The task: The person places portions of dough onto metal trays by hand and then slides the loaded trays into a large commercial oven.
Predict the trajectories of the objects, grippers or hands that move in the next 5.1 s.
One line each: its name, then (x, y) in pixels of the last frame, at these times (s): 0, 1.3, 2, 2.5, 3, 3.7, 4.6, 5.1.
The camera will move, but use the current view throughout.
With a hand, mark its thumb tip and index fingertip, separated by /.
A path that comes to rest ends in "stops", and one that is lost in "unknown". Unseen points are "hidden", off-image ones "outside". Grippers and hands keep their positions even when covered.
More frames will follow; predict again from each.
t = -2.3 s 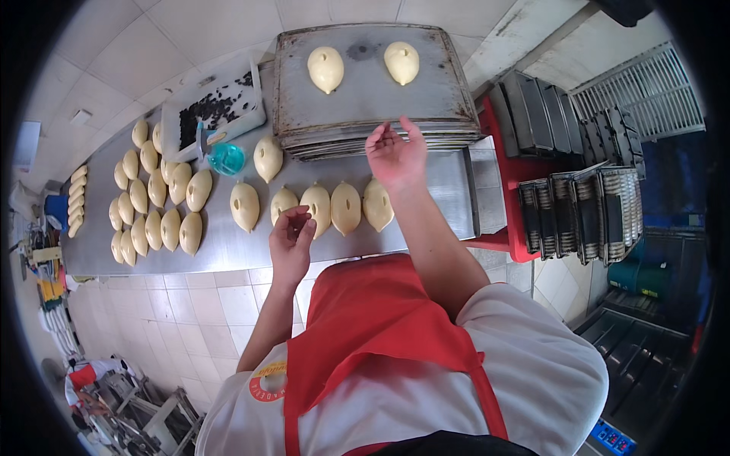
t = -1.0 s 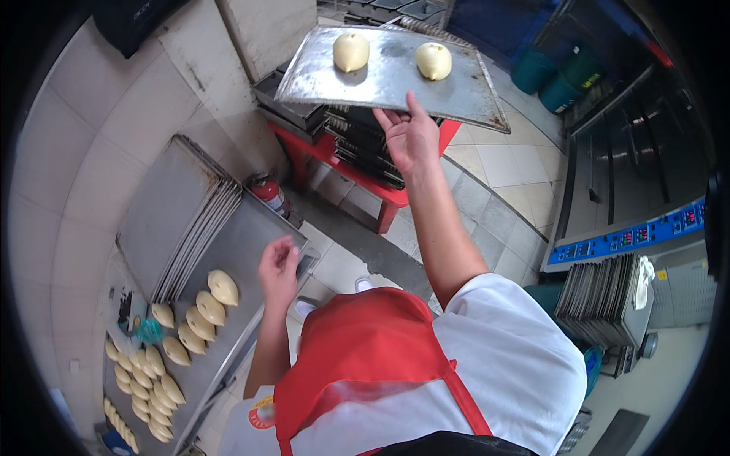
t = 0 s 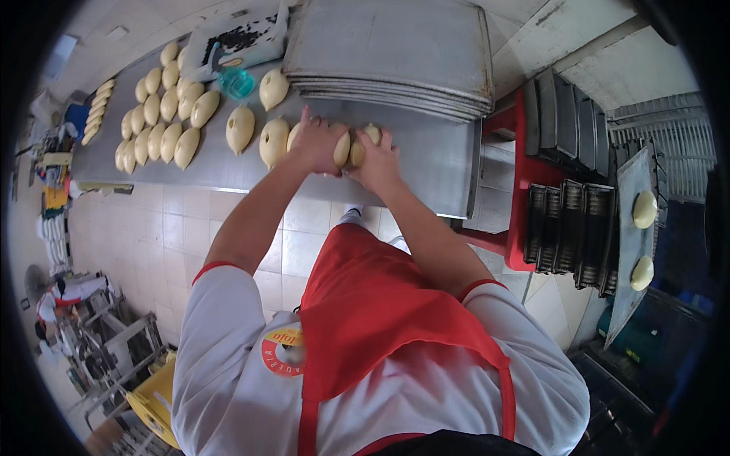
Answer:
metal baking tray with dark spot: (633, 239) (633, 239) (633, 239) (631, 241) (631, 252) (611, 358) (638, 288) (654, 236)
metal baking tray: (388, 41) (388, 41) (393, 44) (389, 40) (386, 41) (681, 299) (684, 256) (687, 207)
oval dough portion: (644, 209) (644, 209) (644, 209) (643, 210) (645, 218) (626, 351) (644, 279) (660, 225)
oval dough portion: (642, 272) (642, 272) (642, 272) (641, 274) (644, 282) (615, 379) (644, 301) (663, 247)
oval dough portion: (340, 148) (348, 17) (356, 20) (348, 17) (327, 23) (684, 326) (693, 261) (696, 208)
oval dough portion: (364, 144) (423, 19) (425, 25) (420, 23) (431, 27) (688, 340) (695, 275) (699, 223)
left hand: (334, 167)/(343, 125) (346, 36)/(349, 2) (359, 84)/(361, 85) (345, 69)/(348, 71) (318, 78)/(332, 72) (659, 327)/(672, 305) (678, 265)/(680, 261) (680, 213)/(681, 212)
right hand: (354, 171)/(362, 132) (422, 44)/(433, 9) (486, 207)/(494, 199) (617, 278)/(610, 270) (620, 294)/(622, 285) (587, 390)/(592, 385) (630, 313)/(631, 305) (650, 259)/(652, 257)

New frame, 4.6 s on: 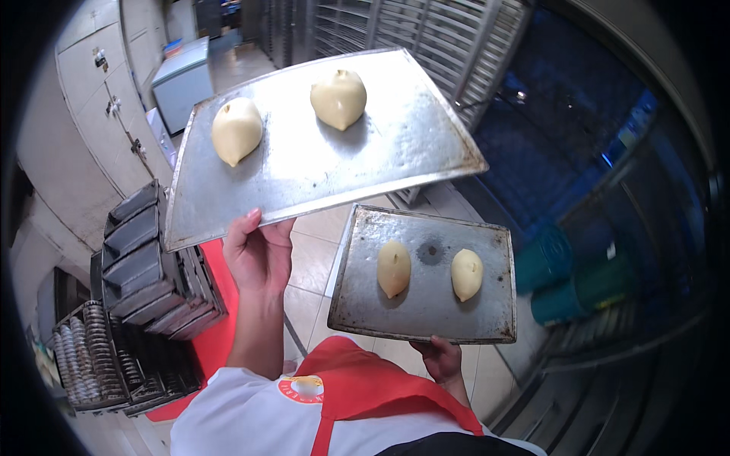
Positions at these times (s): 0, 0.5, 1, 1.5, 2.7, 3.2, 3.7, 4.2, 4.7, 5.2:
metal baking tray with dark spot: (427, 277) (402, 175) (405, 170) (411, 161) (379, 183) hidden hidden hidden hidden hidden
metal baking tray: (314, 142) (317, 78) (318, 67) (237, 162) (202, 179) (155, 232) (166, 206) (314, 187) hidden hidden
oval dough portion: (392, 268) (377, 158) (378, 159) (384, 147) (362, 141) hidden hidden hidden hidden hidden
oval dough portion: (467, 274) (435, 162) (433, 166) (440, 158) (402, 189) hidden hidden hidden hidden hidden
oval dough portion: (236, 130) (285, 59) (290, 52) (200, 177) (176, 182) (144, 210) (158, 173) (311, 165) hidden hidden
oval dough portion: (339, 97) (341, 45) (352, 39) (249, 139) (196, 174) (156, 237) (173, 215) (340, 196) hidden hidden
left hand: (248, 211)/(260, 188) (281, 119)/(287, 111) (269, 108)/(274, 97) (213, 225)/(218, 215) (185, 208)/(189, 200) (147, 232)/(150, 231) (152, 189)/(156, 187) (285, 200)/(300, 200) (297, 388)/(296, 384) outside
right hand: (436, 337)/(430, 320) (419, 207)/(414, 204) (413, 203)/(408, 196) (417, 201)/(410, 196) (323, 172)/(337, 169) (214, 299)/(224, 304) (180, 370)/(179, 369) (212, 387)/(214, 388) outside outside

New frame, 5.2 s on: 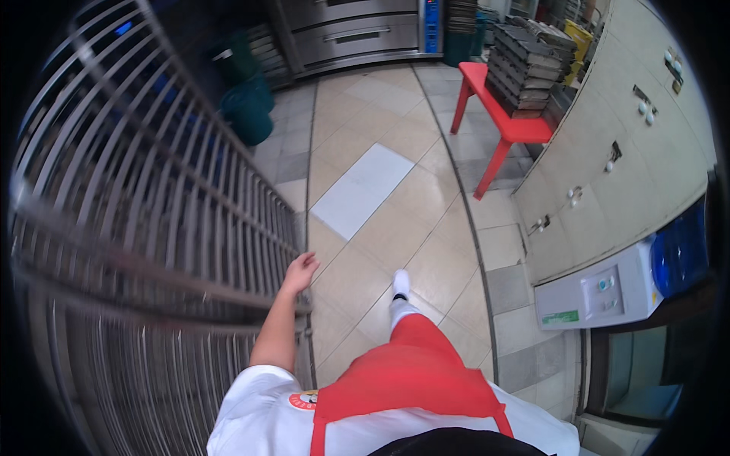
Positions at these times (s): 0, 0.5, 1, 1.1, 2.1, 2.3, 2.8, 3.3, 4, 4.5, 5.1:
oval dough portion: hidden hidden hidden hidden (611, 58) (611, 58) (616, 63) (607, 51) (598, 46) (599, 49) (600, 39)
left hand: (318, 266)/(313, 259) (307, 214)/(305, 221) (355, 39)/(354, 42) (374, 27)/(373, 28) outside/(533, 5) (555, 4)/(559, 14) (607, 51)/(615, 55) (613, 53)/(621, 58) (602, 47)/(605, 53) (603, 49)/(606, 55) (609, 42)/(615, 47)
right hand: (478, 387)/(479, 390) (443, 109)/(446, 111) (439, 52)/(441, 55) (442, 37)/(444, 38) outside (558, 23)/(564, 25) (612, 59)/(619, 65) (602, 48)/(611, 53) (597, 44)/(597, 49) (600, 50)/(601, 53) (601, 37)/(604, 45)

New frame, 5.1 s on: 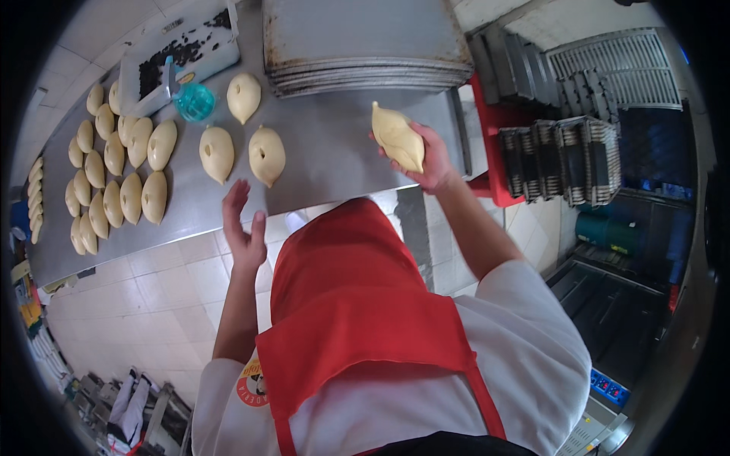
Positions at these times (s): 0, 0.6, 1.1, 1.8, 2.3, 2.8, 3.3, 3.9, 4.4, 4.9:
metal baking tray with rusty edges: (363, 30) (363, 30) (363, 30) (363, 30) (363, 30) (363, 30) (363, 26) (444, 42) (606, 169) (613, 168)
oval dough portion: (397, 138) outside (322, 0) outside outside (343, 1) (328, 11) (434, 24) (617, 166) (620, 170)
oval dough portion: (266, 155) (266, 155) (266, 155) (285, 153) (415, 5) (421, 4) (415, 9) (513, 33) (629, 179) (628, 180)
left hand: (263, 209)/(242, 181) (271, 169)/(241, 146) (228, 147)/(212, 129) (228, 144)/(218, 130) (351, 11)/outside (358, 13)/outside (257, 40)/(253, 39) (366, 76)/(359, 38) (601, 184)/(606, 165) (546, 170)/(553, 181)
right hand: (409, 127)/(382, 117) (319, 8)/outside (321, 16)/outside (285, 162)/(284, 125) (417, 15)/outside (420, 22)/outside (412, 68)/(394, 65) (486, 104)/(485, 95) (611, 213)/(604, 213) (553, 224)/(556, 202)

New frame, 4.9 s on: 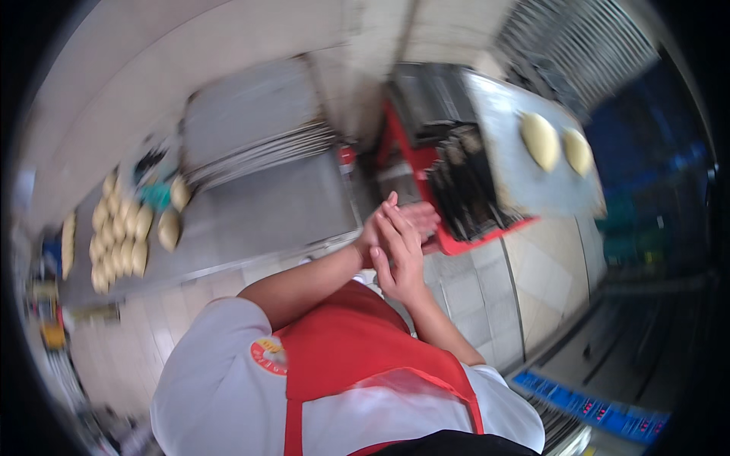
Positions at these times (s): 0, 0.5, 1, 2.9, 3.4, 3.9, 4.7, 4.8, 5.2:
metal baking tray with rusty edges: (536, 148) (536, 148) (536, 148) (536, 148) (536, 148) (554, 160) (638, 220) (648, 229) (650, 202)
metal baking tray with rusty corners: (251, 114) (251, 114) (251, 114) (263, 116) (249, 97) (236, 72) (631, 89) (636, 90) (619, 66)
oval dough portion: (540, 140) (540, 140) (540, 140) (540, 140) (540, 140) (547, 137) (643, 202) (651, 212) (649, 189)
oval dough portion: (577, 152) (577, 152) (577, 152) (577, 152) (577, 152) (587, 159) (652, 227) (659, 240) (660, 214)
oval dough portion: (169, 229) (169, 229) (166, 238) (225, 111) (218, 95) (165, 79) (638, 86) (642, 90) (620, 65)
oval dough portion: (179, 193) (179, 193) (185, 191) (267, 88) (268, 73) (268, 21) (653, 86) (657, 92) (636, 64)
left hand: (389, 189)/(424, 199) (192, 246)/(176, 227) (168, 242)/(159, 229) (240, 152)/(245, 158) (226, 118)/(235, 113) (193, 141)/(204, 127) (632, 132)/(636, 114) (635, 127)/(641, 118) (621, 93)/(617, 81)
right hand: (386, 249)/(385, 221) (242, 232)/(237, 216) (184, 204)/(184, 177) (320, 186)/(327, 173) (557, 254)/(555, 248) (575, 198)/(569, 189) (631, 253)/(631, 242) (638, 260)/(638, 251) (643, 233)/(643, 227)

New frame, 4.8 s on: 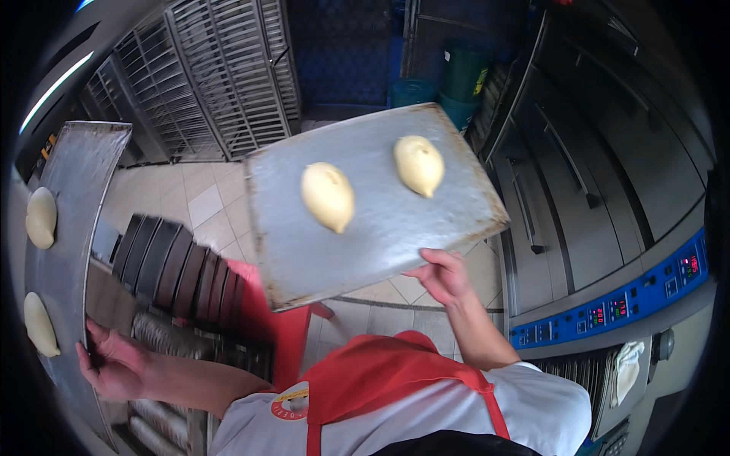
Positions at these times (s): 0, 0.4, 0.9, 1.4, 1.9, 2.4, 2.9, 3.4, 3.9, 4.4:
metal baking tray with rusty edges: (371, 203) (368, 114) (254, 108) (231, 113) (230, 113) (240, 113) (238, 93) (267, 94) (262, 98) hidden
metal baking tray with rusty corners: (63, 251) (137, 117) (136, 96) (127, 102) (148, 107) (158, 99) (146, 130) (150, 165) (150, 186) (213, 143)
oval dough portion: (327, 196) (344, 115) (235, 110) (216, 118) (214, 119) (225, 116) (224, 97) (250, 88) (246, 89) hidden
oval dough portion: (419, 164) (403, 97) (265, 87) (241, 92) (242, 92) (250, 92) (258, 79) (289, 83) (287, 87) hidden
oval dough portion: (40, 324) (98, 162) (125, 97) (111, 108) (124, 107) (131, 108) (111, 151) (121, 182) (113, 197) (192, 130)
oval dough portion: (41, 218) (121, 97) (118, 92) (116, 90) (135, 95) (158, 82) (139, 118) (138, 158) (141, 175) (229, 125)
left hand: (84, 357)/(70, 329) (128, 179)/(122, 170) (132, 132)/(127, 137) (127, 122)/(120, 122) (152, 132)/(147, 125) (165, 128)/(156, 124) (146, 178)/(142, 175) (140, 213)/(141, 206) (130, 235)/(129, 224) (191, 178)/(199, 162)
right hand: (426, 248)/(413, 232) (412, 154)/(404, 145) (279, 113)/(273, 115) (259, 111)/(251, 114) (261, 114)/(252, 116) (268, 113)/(259, 113) (267, 105)/(260, 102) (280, 117)/(277, 113) (269, 110)/(271, 108) (296, 248)/(308, 247)

